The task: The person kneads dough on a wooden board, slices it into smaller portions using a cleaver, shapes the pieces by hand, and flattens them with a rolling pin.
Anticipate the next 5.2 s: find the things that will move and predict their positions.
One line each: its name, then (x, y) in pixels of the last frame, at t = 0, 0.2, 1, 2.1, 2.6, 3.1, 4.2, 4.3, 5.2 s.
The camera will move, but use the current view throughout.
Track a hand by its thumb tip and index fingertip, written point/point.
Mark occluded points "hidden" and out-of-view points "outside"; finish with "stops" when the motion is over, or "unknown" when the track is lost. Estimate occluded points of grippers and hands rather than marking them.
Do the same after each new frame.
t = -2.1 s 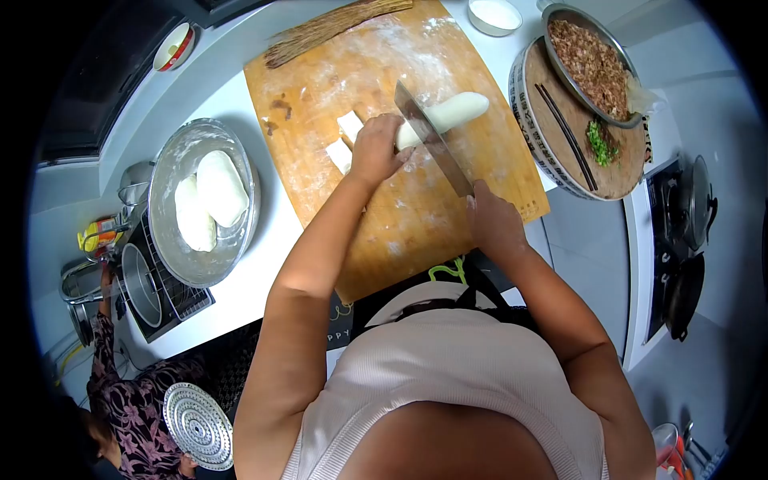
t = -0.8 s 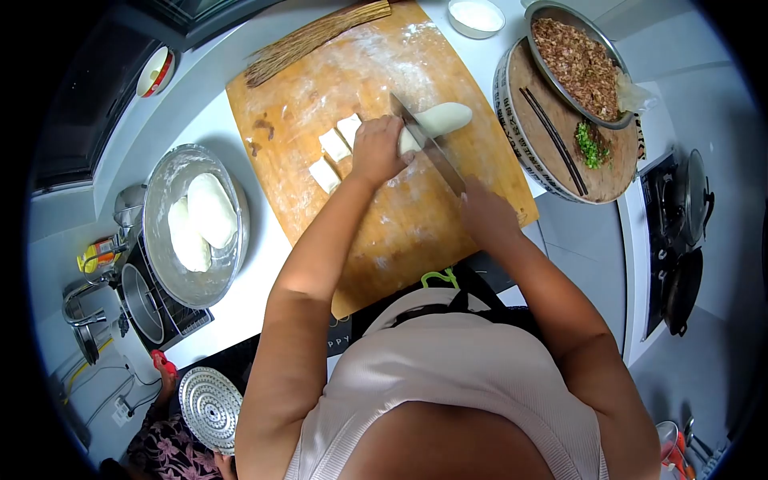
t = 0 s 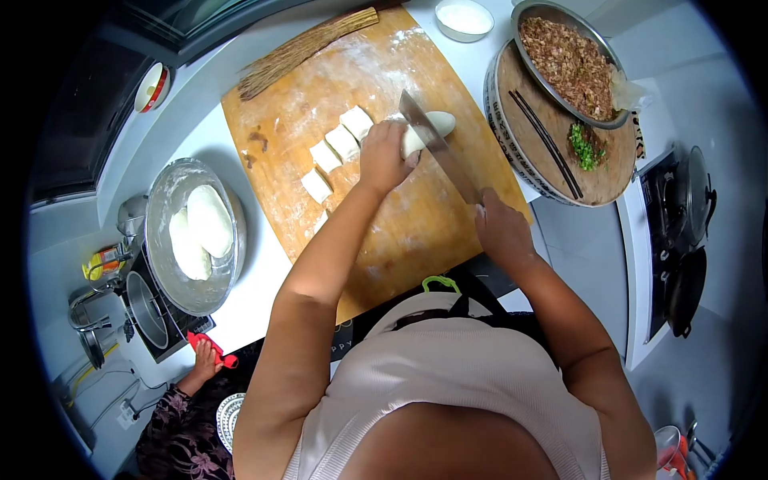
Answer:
cleaver with red handle: (443, 151) (442, 154) (458, 137) (433, 76) (335, 78) (272, 98) stops
tapered dough piece: (322, 221) (322, 221) (322, 221) (322, 221) (322, 221) hidden (330, 182) (330, 187) (329, 194)
white dough piece: (316, 185) (316, 185) (316, 185) (316, 185) (316, 185) (314, 185) (321, 164) (321, 166) (317, 169)
tapered dough piece: (438, 124) (437, 124) (435, 123) (436, 130) (427, 136) stops
left hand: (414, 152)/(405, 129) (416, 152)/(407, 129) (426, 141)/(423, 111) (432, 141)/(434, 112) (409, 164)/(410, 137) (324, 202)/(301, 183) (353, 176)/(303, 153) (353, 180)/(301, 158) (402, 174)/(372, 120)
right hand: (478, 209)/(485, 198) (478, 210)/(486, 201) (492, 194)/(498, 188) (488, 151)/(476, 116) (377, 79)/(352, 72) (288, 85)/(287, 79) (404, 35)/(399, 30) (363, 95)/(355, 93) (352, 137)/(348, 134)

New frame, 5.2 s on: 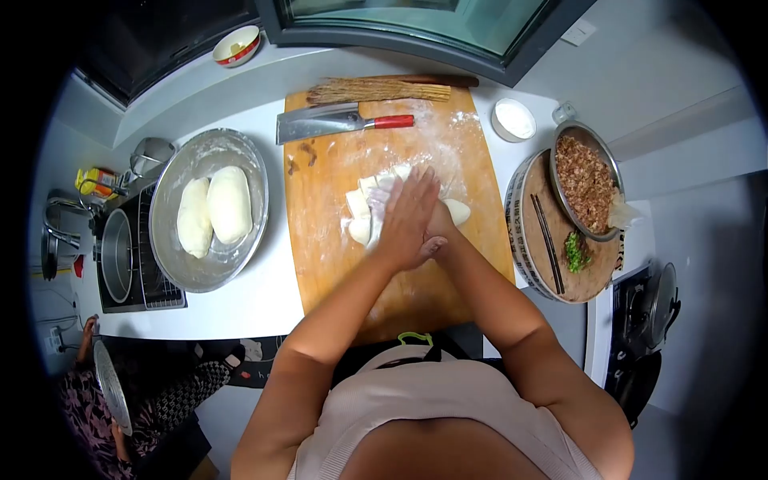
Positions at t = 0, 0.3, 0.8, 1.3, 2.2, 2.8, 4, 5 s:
wooden rolling pin: (410, 79) (410, 79) (400, 88) (421, 97) (364, 318) (240, 263) (354, 152) (350, 150)
white dough piece: (419, 229) (419, 229) (419, 229) (419, 229) (419, 229) (419, 229) (423, 204) (418, 230)
white dough piece: (434, 212) (434, 212) (434, 212) (434, 212) (434, 212) (434, 212) (433, 177) (433, 177)
left hand: (450, 236)/(440, 184) (347, 202)/(335, 177) (351, 211)/(330, 184) (345, 215)/(331, 190) (289, 333)/(275, 305) (259, 275)/(246, 265) (364, 151)/(367, 133) (358, 248)/(350, 222)
right hand: (410, 190)/(402, 186) (451, 132)/(449, 127) (450, 87)/(453, 69) (470, 138)/(479, 129) (455, 337)/(444, 313) (411, 250)/(423, 212) (424, 216)/(425, 202) (410, 243)/(410, 221)

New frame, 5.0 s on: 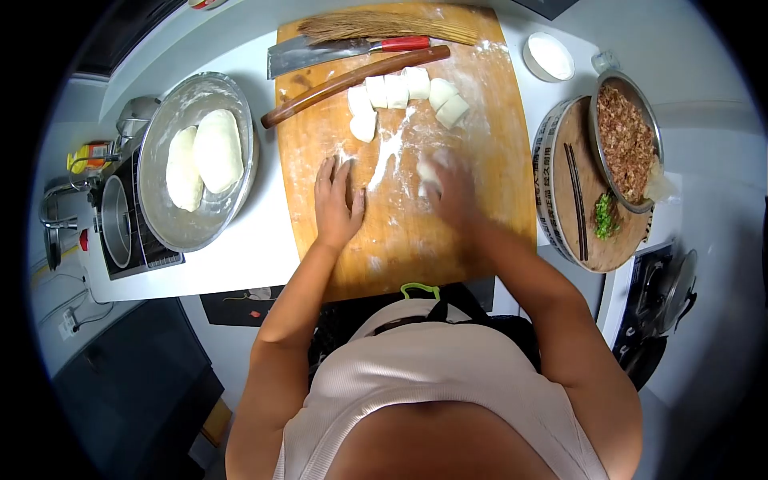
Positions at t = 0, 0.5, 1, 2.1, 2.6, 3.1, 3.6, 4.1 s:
white dough piece: (430, 172) (410, 172) (420, 189) hidden (417, 186) (489, 145) stops
white dough piece: (452, 112) (452, 112) (452, 112) (452, 112) (452, 112) (453, 112) (412, 133) (458, 135)
tapered dough piece: (442, 92) (442, 92) (442, 92) (442, 92) (442, 92) (442, 92) (399, 124) (410, 166)
left hand: (359, 191)/(349, 162) (356, 196)/(346, 170) (364, 198)/(357, 170) (362, 189)/(348, 161) (358, 189)/(351, 167) (359, 187)/(350, 164) (360, 187)/(350, 164) (413, 176)/(413, 152)
right hand: (420, 187)/(421, 161) (406, 186)/(413, 154) (406, 196)/(405, 175) (372, 179)/(384, 127) (416, 189)/(431, 164) (464, 130)/(484, 104) (400, 141)/(412, 120) (465, 130)/(459, 121)

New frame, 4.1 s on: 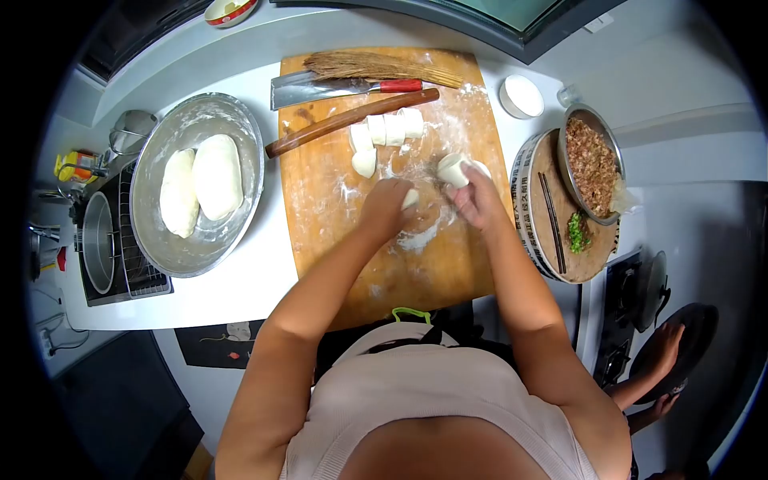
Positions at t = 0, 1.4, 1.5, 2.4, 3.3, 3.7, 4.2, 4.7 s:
white dough piece: (454, 169) (445, 202) (432, 227) hidden (430, 216) (479, 141) stops
tapered dough piece: (409, 198) (397, 219) (406, 233) (376, 210) (394, 220) (433, 161) (443, 140) (452, 120)
left hand: (411, 207)/(412, 185) (395, 228)/(399, 210) (401, 242)/(408, 225) (374, 217)/(375, 199) (394, 229)/(397, 210) (437, 169)/(438, 149) (390, 201)/(388, 186) (417, 125)/(420, 111)
right hand: (460, 164)/(452, 157) (438, 209)/(439, 192) (430, 234)/(427, 218) (400, 211)/(413, 171) (429, 208)/(434, 190) (484, 139)/(488, 133) (403, 164)/(439, 133) (429, 137)/(436, 122)

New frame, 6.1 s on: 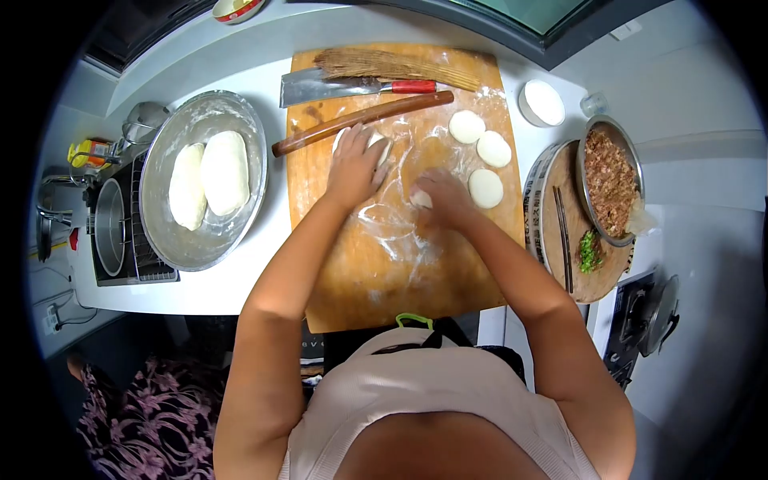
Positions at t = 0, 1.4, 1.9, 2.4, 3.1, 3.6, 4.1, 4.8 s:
tapered dough piece: (365, 168) (365, 168) (365, 168) (365, 168) (365, 168) (365, 168) (375, 182) (390, 200)
white dough piece: (422, 198) (413, 189) (413, 189) (422, 207) (427, 211) (430, 213) (452, 175) (464, 156)
left hand: (384, 167)/(384, 142) (350, 217)/(334, 188) (349, 219)/(334, 192) (350, 220)/(337, 194) (351, 218)/(336, 192) (353, 214)/(340, 186) (376, 193)/(367, 178) (386, 226)/(382, 208)
right hand: (420, 208)/(416, 193) (458, 136)/(452, 131) (443, 197)/(447, 178) (421, 216)/(417, 187) (397, 194)/(417, 159) (417, 192)/(425, 165) (454, 174)/(465, 163) (385, 196)/(399, 168)

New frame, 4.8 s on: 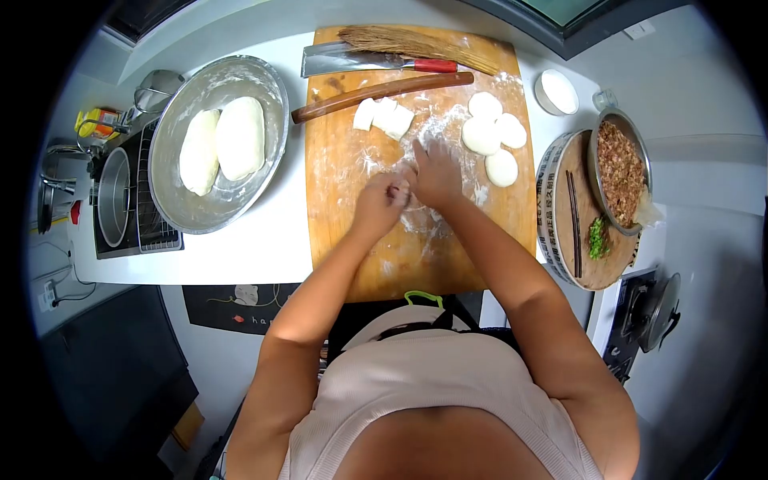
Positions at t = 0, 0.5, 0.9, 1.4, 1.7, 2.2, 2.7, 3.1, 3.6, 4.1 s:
tapered dough piece: (409, 173) (419, 185) (430, 183) (460, 118) stops
white dough piece: (384, 114) hidden hidden hidden (392, 127) (377, 121) stops
white dough piece: (400, 122) (398, 127) (397, 131) (396, 136) (427, 142) (410, 184) (415, 180) (419, 185) (423, 187) (427, 189)
left hand: (405, 195)/(402, 178) (397, 126)/(405, 104) (399, 139)/(405, 128) (382, 136)/(399, 117) (377, 133)/(391, 116) (362, 164)/(363, 133) (353, 174)/(351, 149) (353, 173)/(351, 149) (345, 170)/(344, 152) (358, 179)/(350, 155)
right hand: (404, 167)/(419, 142) (409, 167)/(419, 137) (434, 184)/(439, 165) (382, 150)/(405, 120) (415, 154)/(426, 133) (414, 188)/(401, 170) (406, 196)/(404, 170) (422, 200)/(427, 170) (383, 202)/(390, 158) (432, 184)/(429, 158)

